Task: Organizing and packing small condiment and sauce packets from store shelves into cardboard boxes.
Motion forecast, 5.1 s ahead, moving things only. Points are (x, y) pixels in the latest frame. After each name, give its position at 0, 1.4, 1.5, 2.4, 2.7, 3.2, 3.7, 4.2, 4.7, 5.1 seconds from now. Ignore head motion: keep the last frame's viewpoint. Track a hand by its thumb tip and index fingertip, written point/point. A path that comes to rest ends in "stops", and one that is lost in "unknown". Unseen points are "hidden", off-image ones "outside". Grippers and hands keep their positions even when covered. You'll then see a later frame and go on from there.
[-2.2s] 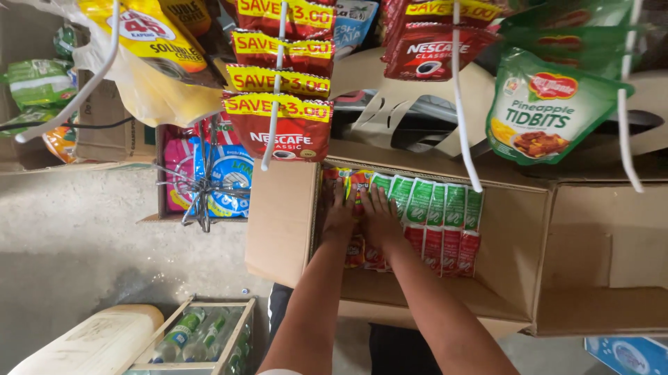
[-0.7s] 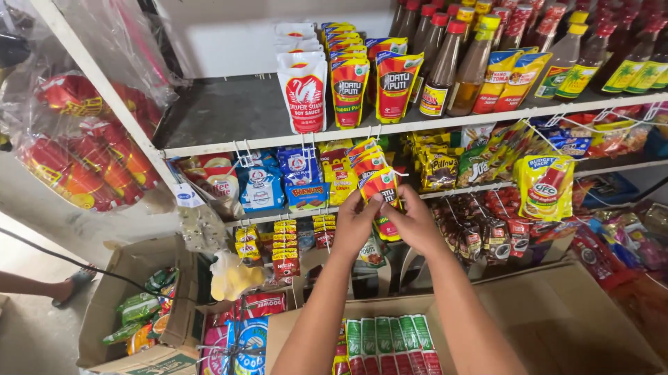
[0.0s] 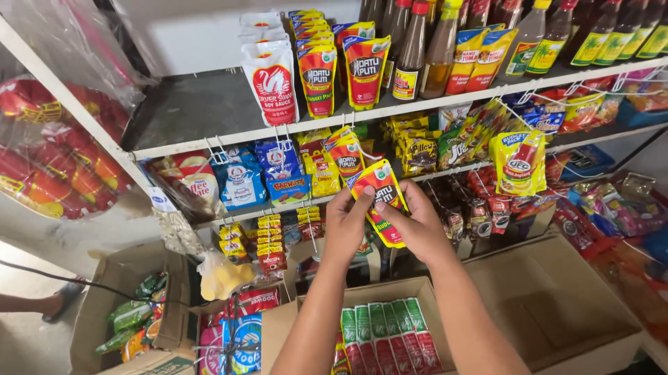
red and yellow Datu Puti pouch: (382, 203) (384, 327) (381, 327) (359, 304) (351, 307) stops
red and yellow Datu Puti pouch: (348, 156) (348, 156) (348, 156) (348, 156) (348, 156) (348, 156) (348, 156) (348, 166) (361, 186) (367, 195)
left hand: (369, 189)/(377, 187) (374, 332)/(376, 328) (374, 333)/(371, 327) (351, 326)/(348, 305) (353, 317)/(346, 298) (357, 318)/(350, 302) (362, 309)/(359, 291) (346, 191)/(336, 180) (356, 201)/(357, 193) (368, 194)/(370, 187)
right hand: (378, 205)/(384, 196) (384, 331)/(383, 319) (380, 333)/(381, 325) (362, 322)/(363, 300) (360, 321)/(366, 302) (360, 320)/(363, 300) (362, 302)/(362, 293) (352, 189)/(364, 173) (365, 201)/(363, 187) (374, 212)/(370, 197)

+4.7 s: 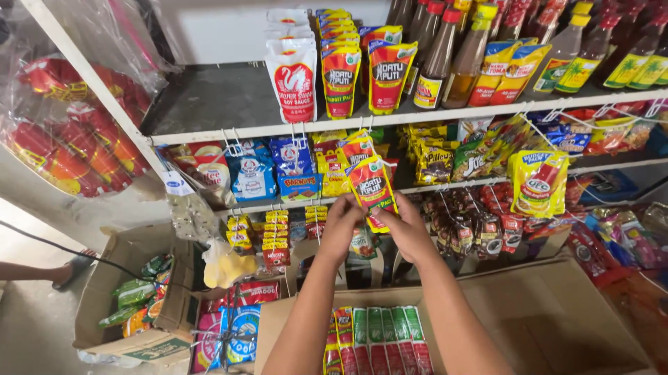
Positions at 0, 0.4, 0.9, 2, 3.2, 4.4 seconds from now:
red and yellow Datu Puti pouch: (373, 194) (378, 205) (382, 209) (381, 282) (384, 338) (373, 314)
left hand: (366, 211)/(367, 202) (379, 204)/(382, 197) (383, 206)/(386, 199) (362, 263)/(375, 278) (384, 362)/(384, 355) (366, 349)/(367, 333)
right hand: (375, 211)/(375, 196) (383, 224)/(381, 207) (390, 229)/(388, 209) (382, 305)/(378, 289) (391, 367)/(392, 356) (383, 352)/(377, 335)

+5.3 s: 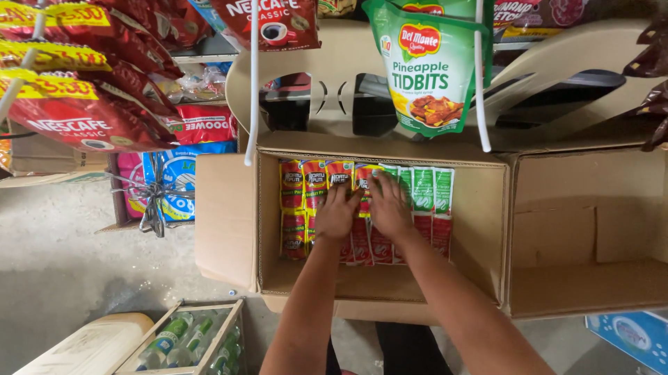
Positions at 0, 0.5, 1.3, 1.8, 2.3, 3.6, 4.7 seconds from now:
left hand: (353, 208)/(362, 191) (350, 202)/(349, 172) (363, 194)/(379, 172) unknown
right hand: (373, 201)/(370, 175) (358, 206)/(359, 177) (372, 200)/(380, 162) unknown

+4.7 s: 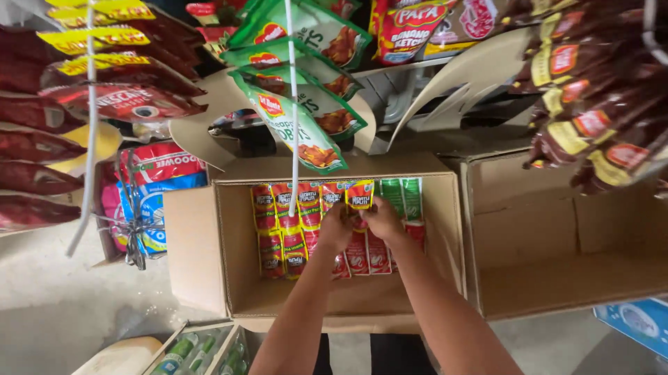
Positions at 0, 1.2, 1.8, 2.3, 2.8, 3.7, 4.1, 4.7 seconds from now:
red and yellow Datu Puti pouch: (360, 200) (341, 186) stops
left hand: (355, 220)/(347, 211) (332, 214)/(342, 187) (308, 220)/(291, 169) unknown
right hand: (359, 212)/(358, 204) (348, 216)/(349, 181) (332, 214)/(341, 175) unknown

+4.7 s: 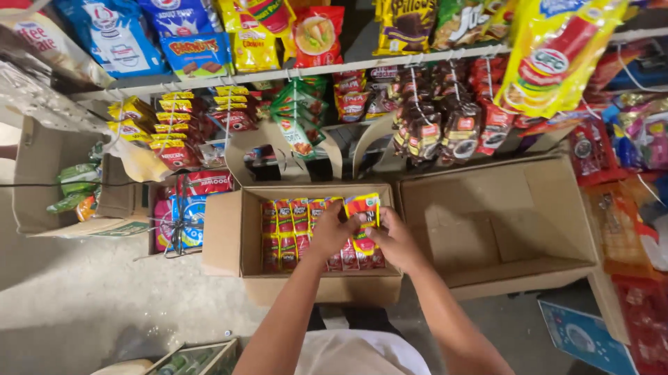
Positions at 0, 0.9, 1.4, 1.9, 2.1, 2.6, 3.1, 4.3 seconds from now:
red and yellow Datu Puti pouch: (363, 223) (353, 221) (358, 229) (355, 213) (354, 212) (352, 209) (344, 209) (344, 209)
left hand: (363, 217)/(355, 215) (346, 222)/(343, 218) (354, 231)/(350, 226) (356, 227)/(350, 214) (347, 227)/(344, 208) (340, 220)/(343, 203) (345, 222)/(343, 203) (338, 222)/(338, 216)
right hand: (367, 230)/(370, 214) (356, 227)/(359, 212) (359, 246)/(365, 211) (356, 232)/(362, 207) (357, 226)/(361, 204) (355, 220)/(359, 201) (351, 228)/(352, 200) (341, 235)/(338, 207)

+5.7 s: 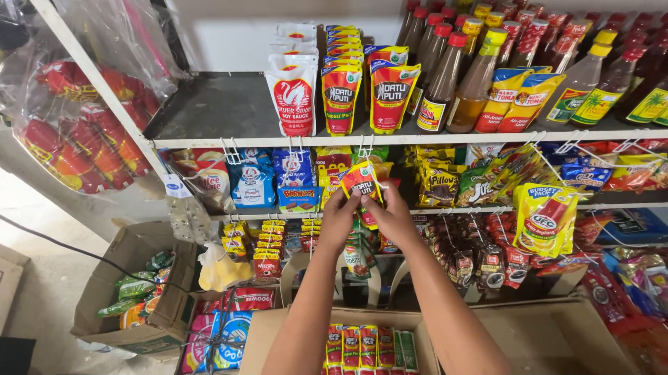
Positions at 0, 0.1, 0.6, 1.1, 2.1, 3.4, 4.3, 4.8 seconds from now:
red and yellow Datu Puti pouch: (363, 193) (364, 196) (371, 210) (381, 219) (424, 287) (412, 352) (414, 344) (414, 344)
left hand: (358, 192)/(363, 190) (358, 197)/(363, 196) (367, 212)/(372, 205) (378, 218)/(382, 211) (419, 255)/(422, 266) (400, 364)/(390, 339) (400, 362)/(401, 340) (393, 357)/(385, 337)
right hand: (364, 198)/(370, 186) (364, 202)/(367, 189) (373, 216)/(374, 206) (385, 222)/(386, 215) (430, 288)/(430, 275) (416, 343)/(418, 339) (400, 358)/(407, 334) (397, 363)/(398, 343)

